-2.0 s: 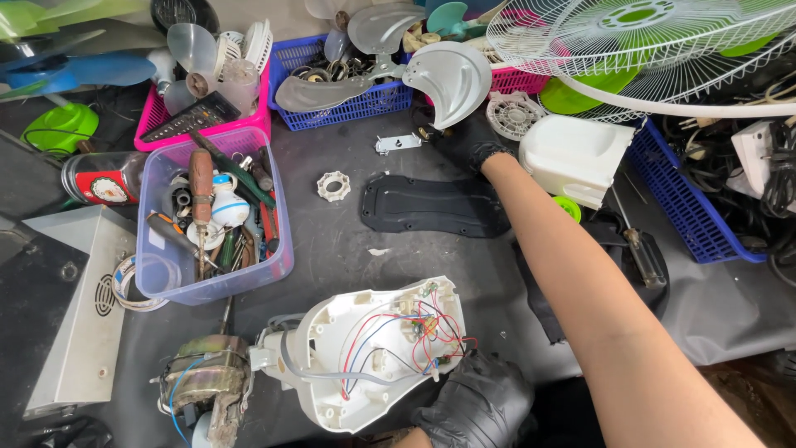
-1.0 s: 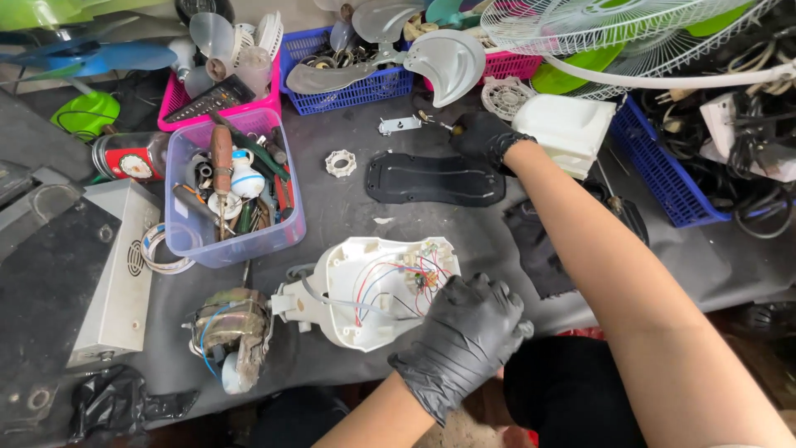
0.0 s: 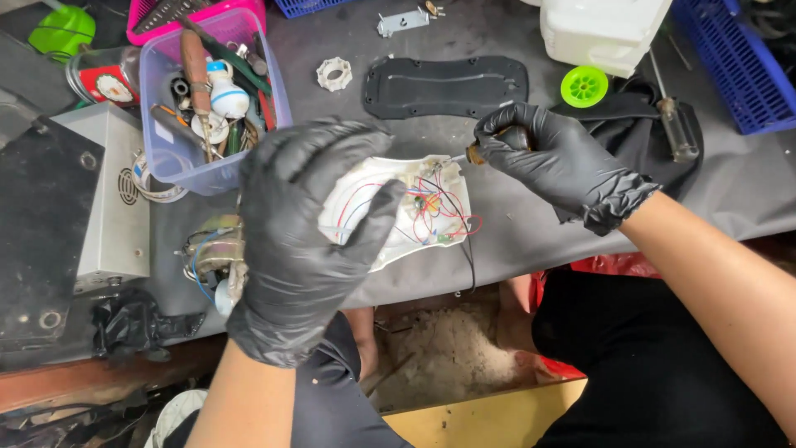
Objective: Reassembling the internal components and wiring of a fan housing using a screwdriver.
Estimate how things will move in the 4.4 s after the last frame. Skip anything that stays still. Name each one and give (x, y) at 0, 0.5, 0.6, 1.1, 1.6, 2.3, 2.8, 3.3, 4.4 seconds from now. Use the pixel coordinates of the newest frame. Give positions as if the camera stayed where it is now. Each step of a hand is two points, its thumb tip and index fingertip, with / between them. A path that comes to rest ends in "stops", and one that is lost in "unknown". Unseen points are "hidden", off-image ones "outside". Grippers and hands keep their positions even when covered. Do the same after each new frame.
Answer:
amber-handled screwdriver: (478, 154) (474, 186) (474, 190) (477, 187) (470, 195) (472, 192) (472, 193) (468, 178) (451, 191)
white fan housing with wiring: (379, 214) (379, 214) (379, 214) (379, 214) (359, 220) (365, 215) stops
left hand: (394, 179)/(379, 137) (341, 142)/(342, 118) (336, 145)/(335, 120) (333, 144)/(329, 130) (431, 262)/(420, 245) (444, 262)/(401, 221) (449, 254)/(401, 198) (448, 256)/(400, 206) (443, 263)/(408, 205)
right hand: (483, 148)/(483, 138) (489, 185)/(477, 168) (491, 192)/(475, 174) (489, 191)/(480, 175) (484, 194)/(469, 177) (492, 187)/(475, 176) (485, 190)/(475, 173) (477, 179)/(470, 161) (460, 214)/(443, 177)

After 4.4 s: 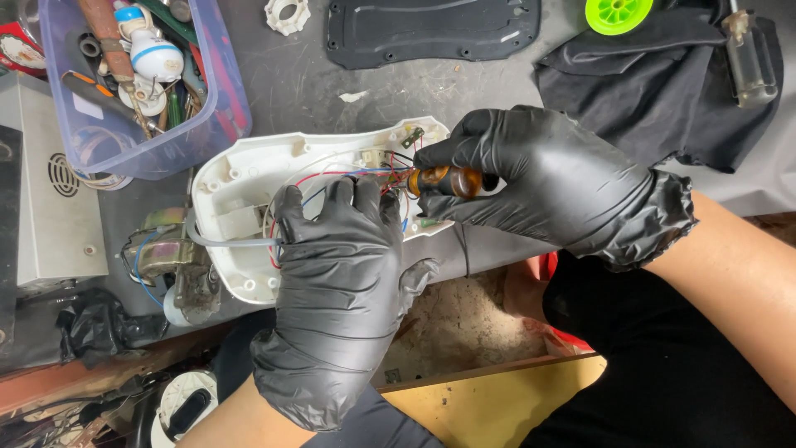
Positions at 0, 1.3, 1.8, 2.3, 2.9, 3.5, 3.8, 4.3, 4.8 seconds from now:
amber-handled screwdriver: (425, 182) (417, 176) (415, 178) (398, 185) (410, 182) (417, 177) (407, 179) (406, 175) (407, 173)
left hand: (426, 265)/(379, 194) (190, 133)/(195, 115) (183, 126)/(198, 129) (186, 131)/(207, 122) (187, 131)/(213, 119) stops
right hand: (439, 212)/(414, 163) (420, 147)/(414, 152) (435, 144)/(410, 144) (410, 185)/(393, 140) (441, 167)/(401, 137) (432, 164)/(418, 115) (422, 168)/(402, 135) (430, 174)/(406, 122) (431, 164)/(406, 118)

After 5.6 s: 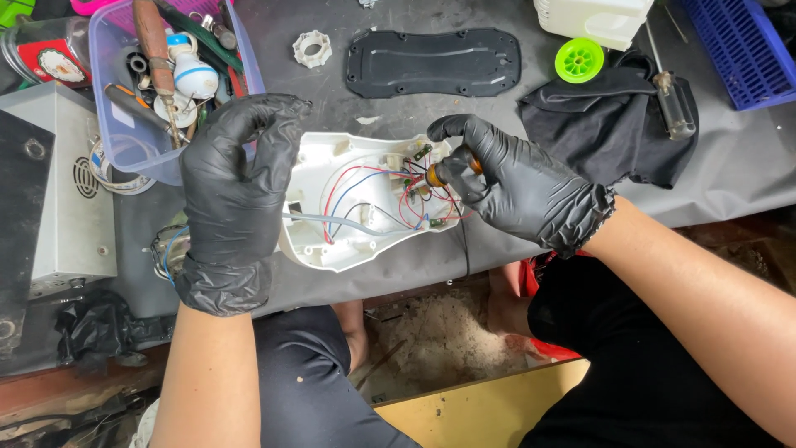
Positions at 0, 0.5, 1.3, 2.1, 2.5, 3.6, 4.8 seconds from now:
left hand: (283, 123)/(292, 112) (441, 238)/(401, 195) (456, 260)/(400, 215) (454, 255)/(394, 201) (452, 252)/(393, 195) (451, 252)/(385, 205) (452, 252)/(388, 202)
right hand: (447, 172)/(436, 138) (451, 157)/(436, 136) (458, 172)/(442, 138) (468, 174)/(444, 140) (464, 171)/(443, 140) (465, 161)/(450, 148) (469, 152)/(453, 140)

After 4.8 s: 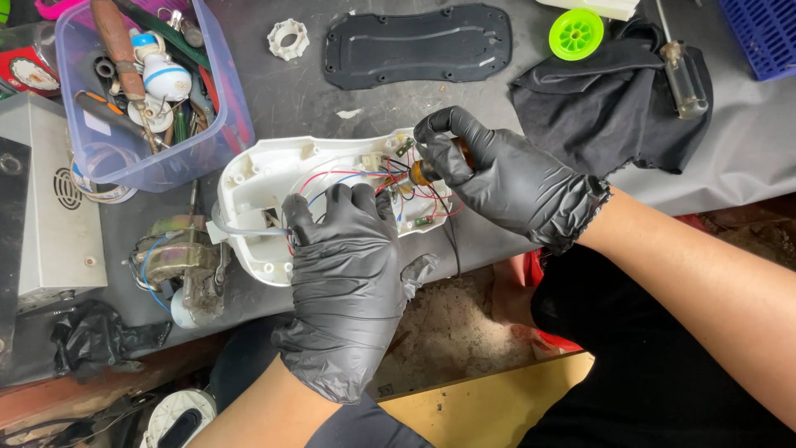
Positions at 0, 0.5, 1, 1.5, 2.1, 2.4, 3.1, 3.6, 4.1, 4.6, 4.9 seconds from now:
left hand: (431, 256)/(362, 206) (433, 255)/(368, 204) (433, 259)/(365, 204) (437, 249)/(364, 211) (326, 221)/(353, 216) (339, 204)/(368, 204) (309, 173)/(352, 196) (370, 186)/(366, 183) (364, 194)/(364, 178) (327, 176)/(354, 184) (319, 172)/(354, 191)
right hand: (439, 152)/(426, 137) (430, 168)/(425, 140) (431, 158)/(427, 134) (442, 156)/(428, 137) (438, 163)/(430, 139) (448, 169)/(431, 143) (444, 172)/(430, 169) (441, 178)/(430, 145) (444, 167)/(424, 160) (453, 182)/(429, 154) (458, 165)/(437, 144)

